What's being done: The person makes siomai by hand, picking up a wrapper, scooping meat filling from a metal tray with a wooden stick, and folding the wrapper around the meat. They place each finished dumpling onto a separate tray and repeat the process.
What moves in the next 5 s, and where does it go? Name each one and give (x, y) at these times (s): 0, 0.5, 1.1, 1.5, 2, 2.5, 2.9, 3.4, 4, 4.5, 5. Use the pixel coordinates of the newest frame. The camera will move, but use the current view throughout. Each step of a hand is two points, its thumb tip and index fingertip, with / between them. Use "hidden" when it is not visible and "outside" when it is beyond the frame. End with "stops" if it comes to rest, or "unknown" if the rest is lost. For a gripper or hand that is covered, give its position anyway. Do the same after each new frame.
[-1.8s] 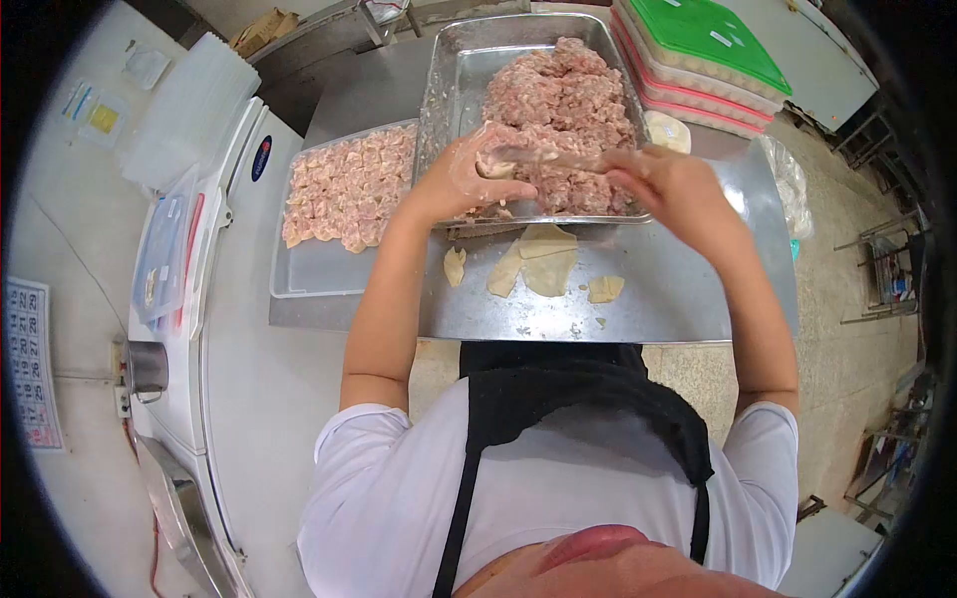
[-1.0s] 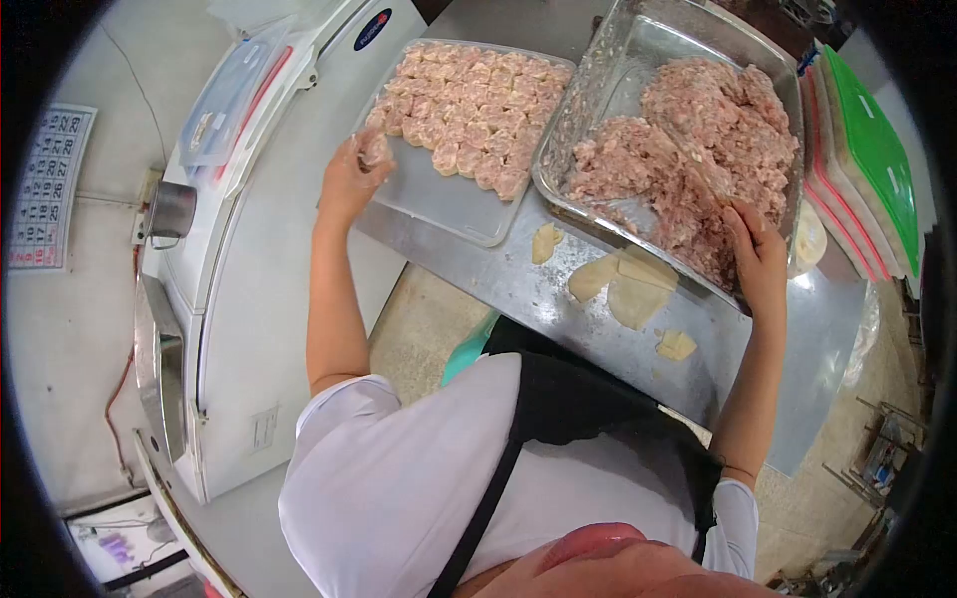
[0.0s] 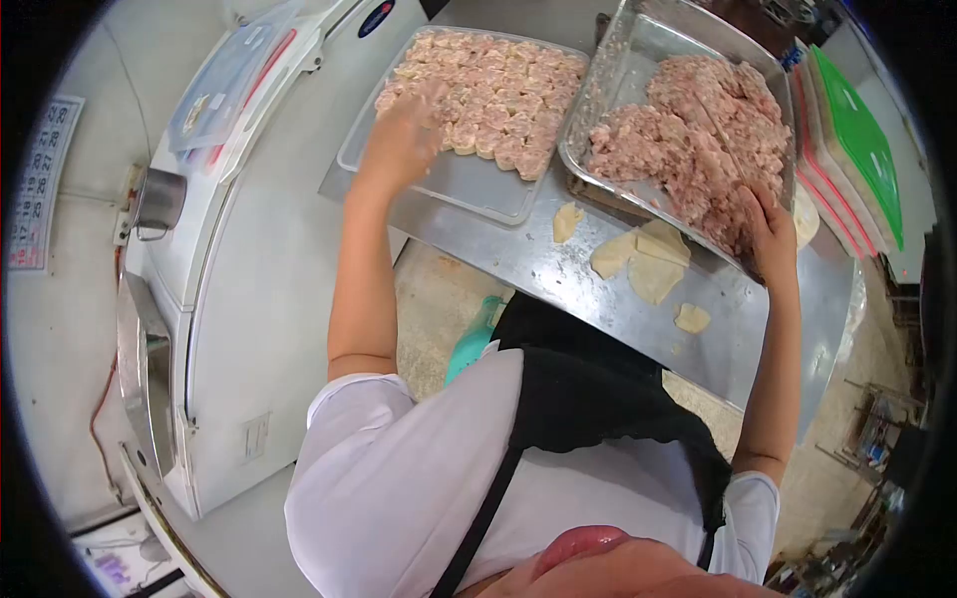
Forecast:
wooden stick: (728, 151) (758, 212) (713, 233) (725, 203) (715, 175) (724, 178) (738, 178) (728, 203) (737, 217) (764, 211) (739, 218)
siomai wrapper / dumpling: (656, 265) (656, 265) (635, 235) (570, 161) (575, 146) (660, 143) (655, 118) (668, 168) (689, 170) (677, 171) (683, 166)
left hand: (432, 127)/(437, 83) (653, 223)/(657, 210) (626, 197)/(637, 195) (561, 148)/(571, 139) (577, 121)/(591, 106) (616, 82)/(674, 102) (637, 69)/(679, 85) (703, 204)/(727, 171) (729, 217)/(745, 178) (720, 201)/(710, 170) (691, 206)/(712, 140)
right hand: (744, 188)/(743, 179) (790, 230)/(802, 241) (743, 244)/(760, 247) (750, 218)/(767, 226) (740, 197)/(731, 211) (755, 227)/(762, 221) (770, 228)/(771, 210) (758, 246)/(753, 224) (770, 250)/(765, 229) (790, 253)/(794, 235) (767, 266)/(774, 245)

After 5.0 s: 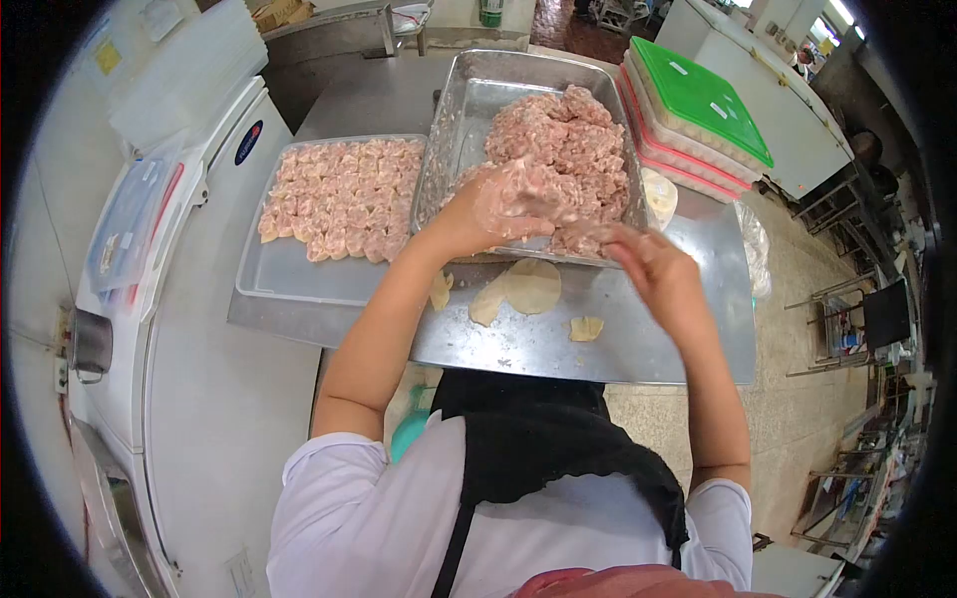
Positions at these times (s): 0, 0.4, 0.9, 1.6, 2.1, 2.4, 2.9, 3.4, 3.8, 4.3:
wooden stick: (576, 223) (560, 246) (587, 227) (583, 228) (555, 226) (565, 203) (562, 187) (563, 181) (561, 177) (588, 208)
siomai wrapper / dumpling: (520, 202) (515, 225) (494, 218) (497, 208) (474, 217) (472, 210) (350, 197) (298, 263) (292, 257) hidden
left hand: (533, 232)/(534, 169) (538, 256)/(548, 210) (516, 244)/(516, 217) (519, 235)/(505, 176) (506, 246)/(497, 211) (503, 234)/(485, 198) (362, 216)/(342, 179) (304, 262)/(276, 225) (291, 255)/(273, 207) (368, 266)/(370, 223)
right hand: (617, 249)/(618, 229) (599, 284)/(596, 271) (622, 244)/(626, 233) (614, 241)/(616, 225) (601, 248)/(600, 223) (615, 234)/(611, 210) (585, 200)/(588, 188) (589, 200)/(593, 192) (588, 201)/(593, 193) (623, 198)/(640, 196)

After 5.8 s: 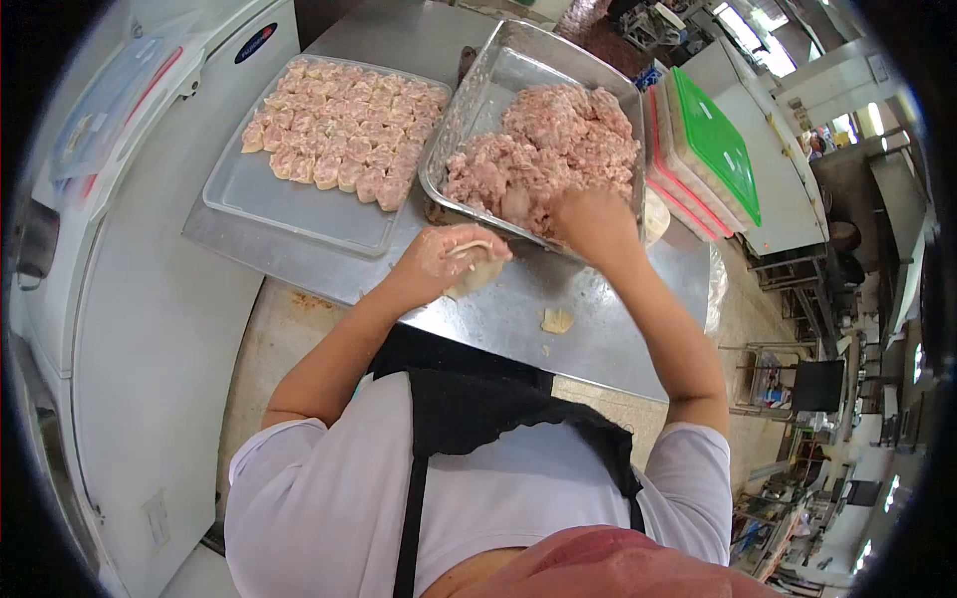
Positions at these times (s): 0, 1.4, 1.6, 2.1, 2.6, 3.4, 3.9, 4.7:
wooden stick: (546, 209) (581, 176) (570, 178) (582, 186) (611, 182) (603, 209) (622, 198) (560, 174)
siomai wrapper / dumpling: (476, 266) (496, 177) (545, 152) (515, 152) (543, 149) (566, 167) (535, 153) (481, 145)
left hand: (490, 252)/(500, 241) (476, 145)/(502, 139) (501, 91)/(553, 103) (476, 92)/(529, 114) (570, 173)/(578, 93) (583, 204)/(592, 160) (564, 196)/(568, 158) (506, 180)/(499, 148)
right hand: (559, 196)/(580, 199) (592, 183)/(573, 199) (580, 201)/(567, 203) (615, 219)/(618, 200) (643, 219)/(633, 218) (628, 237)/(623, 223) (646, 235)/(640, 221) (584, 200)/(584, 181)

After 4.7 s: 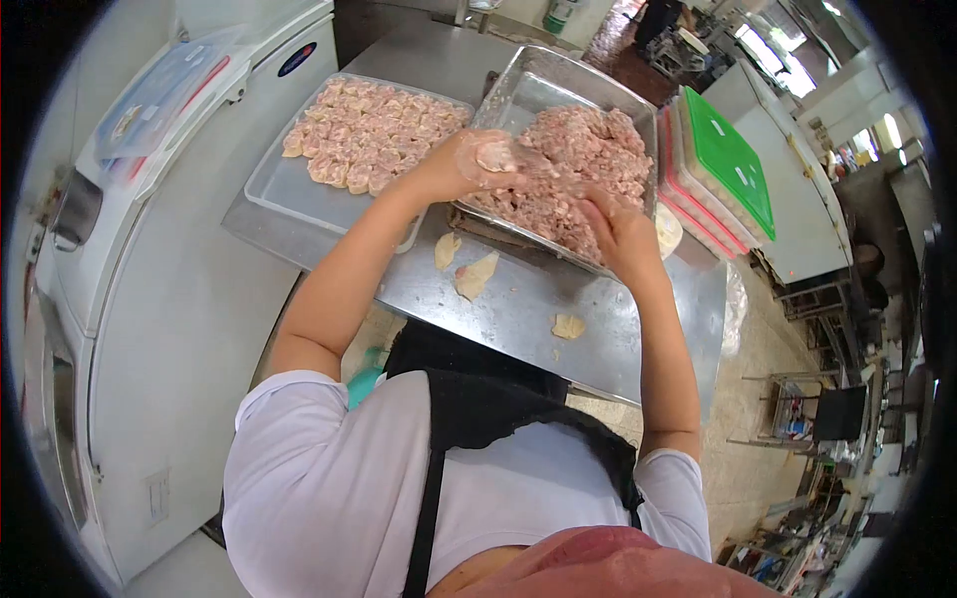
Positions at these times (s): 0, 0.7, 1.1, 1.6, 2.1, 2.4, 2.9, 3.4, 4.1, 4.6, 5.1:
wooden stick: (565, 181) (584, 188) (584, 189) (551, 155) (546, 164) (513, 213) (513, 214) (547, 188) (520, 218) (593, 190) (577, 208)
siomai wrapper / dumpling: (495, 155) (293, 168) (300, 163) stops
siomai wrapper / dumpling: (476, 277) (476, 277) (476, 277) (487, 270) (501, 262) (509, 257) (516, 254) (512, 272) (489, 259) (524, 216) (447, 224)
left hand: (515, 184)/(511, 157) (297, 166)/(281, 126) (305, 166)/(295, 117) (456, 254)/(469, 239) (484, 273)/(488, 250) (495, 261)/(499, 250) (515, 254)/(518, 256) (512, 263)/(513, 265) (500, 257)/(507, 244) (537, 224)/(533, 197) (461, 221)/(447, 208)
right hand: (587, 204)/(588, 187) (611, 205)/(614, 204) (609, 208)/(614, 205) (582, 163)/(587, 158) (554, 173)/(565, 178) (542, 212)/(550, 213) (532, 216)/(541, 223) (576, 195)/(594, 201) (540, 221)/(546, 222) (619, 209)/(632, 219) (607, 194)/(624, 205)

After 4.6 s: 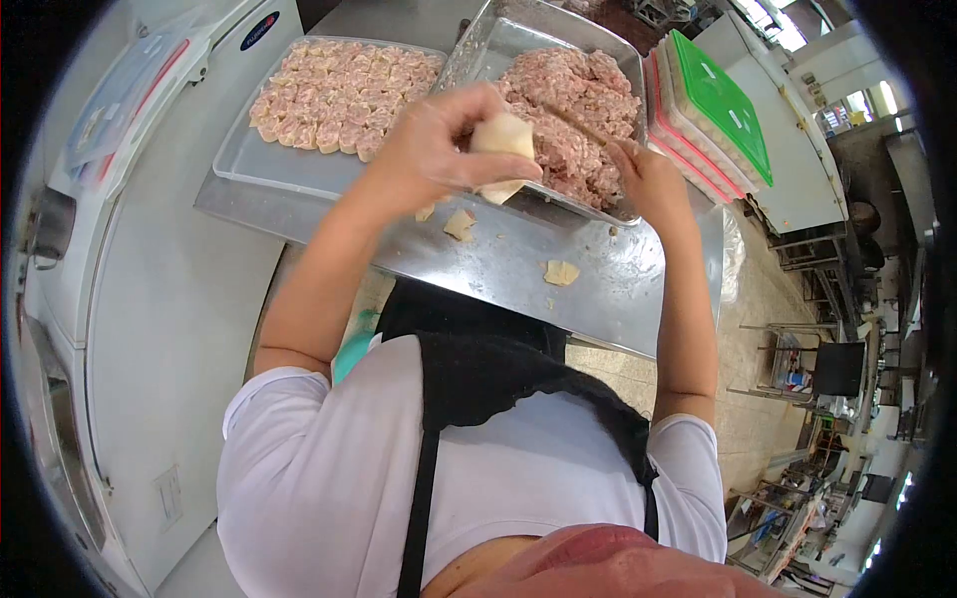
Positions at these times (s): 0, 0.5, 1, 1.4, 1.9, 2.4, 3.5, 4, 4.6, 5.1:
wooden stick: (579, 127) (562, 146) (547, 168) (489, 155) (501, 134) (559, 126) (576, 131) (561, 132) (564, 163) (589, 162)
siomai wrapper / dumpling: (502, 152) (422, 171) (394, 163) (391, 143) (382, 160) (460, 101) (502, 99) (506, 125) (532, 149) (505, 118)
left hand: (518, 159)/(511, 131) (436, 166)/(420, 154) (401, 151)/(400, 141) (383, 140)/(376, 135) (375, 144)/(361, 136) (450, 83)/(452, 62) (520, 118)/(513, 43) (525, 135)/(514, 122) (547, 176)/(559, 141) (525, 150)/(524, 103)
right hand: (609, 146)/(623, 157) (594, 131)/(613, 143) (554, 166)/(579, 165) (515, 150)/(524, 151) (511, 133)/(534, 139) (570, 120)/(551, 138) (603, 136)/(590, 141) (591, 162)/(588, 145) (594, 187)/(586, 169) (619, 176)/(618, 166)

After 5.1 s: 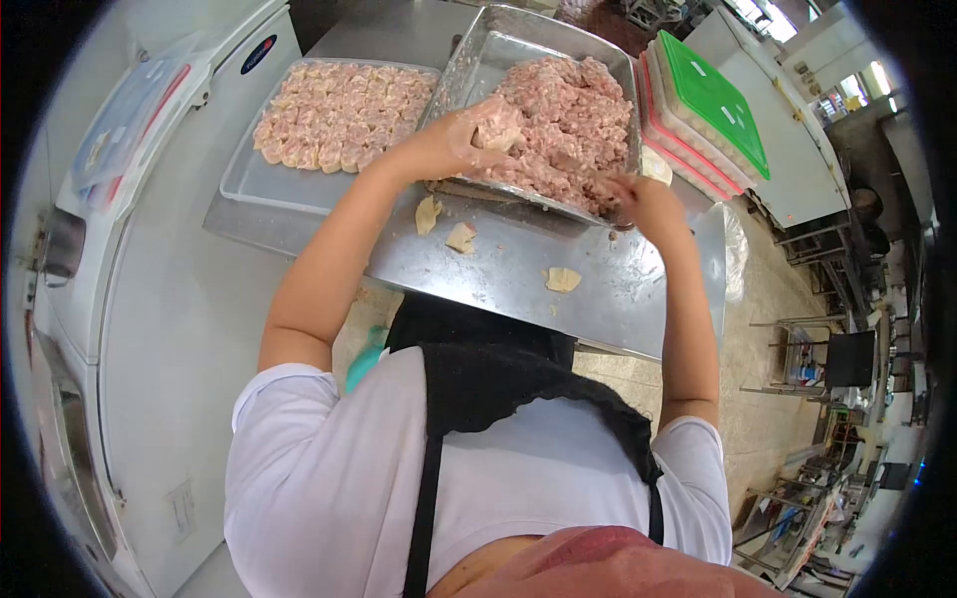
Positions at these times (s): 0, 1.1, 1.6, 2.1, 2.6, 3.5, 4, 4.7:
wooden stick: (583, 169) (558, 137) (553, 143) (553, 142) (559, 138) (554, 142) (556, 140) (566, 141)
siomai wrapper / dumpling: (496, 132) (306, 100) (261, 139) (245, 143) (254, 146) (270, 151) stops
torn wrapper scraps: (428, 215) (428, 215) (428, 215) (428, 215) (428, 215) (428, 215) (428, 215) (491, 208)
left hand: (517, 162)/(515, 115) (329, 124)/(317, 98) (258, 157)/(245, 125) (253, 153)/(241, 136) (264, 155)/(250, 116) (301, 174)/(290, 128) (416, 203)/(411, 167) (490, 195)/(498, 195)
right hand: (613, 181)/(612, 171) (583, 151)/(587, 146) (580, 152)/(584, 150) (582, 150)/(587, 148) (578, 148)/(583, 147) (580, 150)/(586, 152) (582, 150)/(590, 149) (582, 150)/(591, 145)

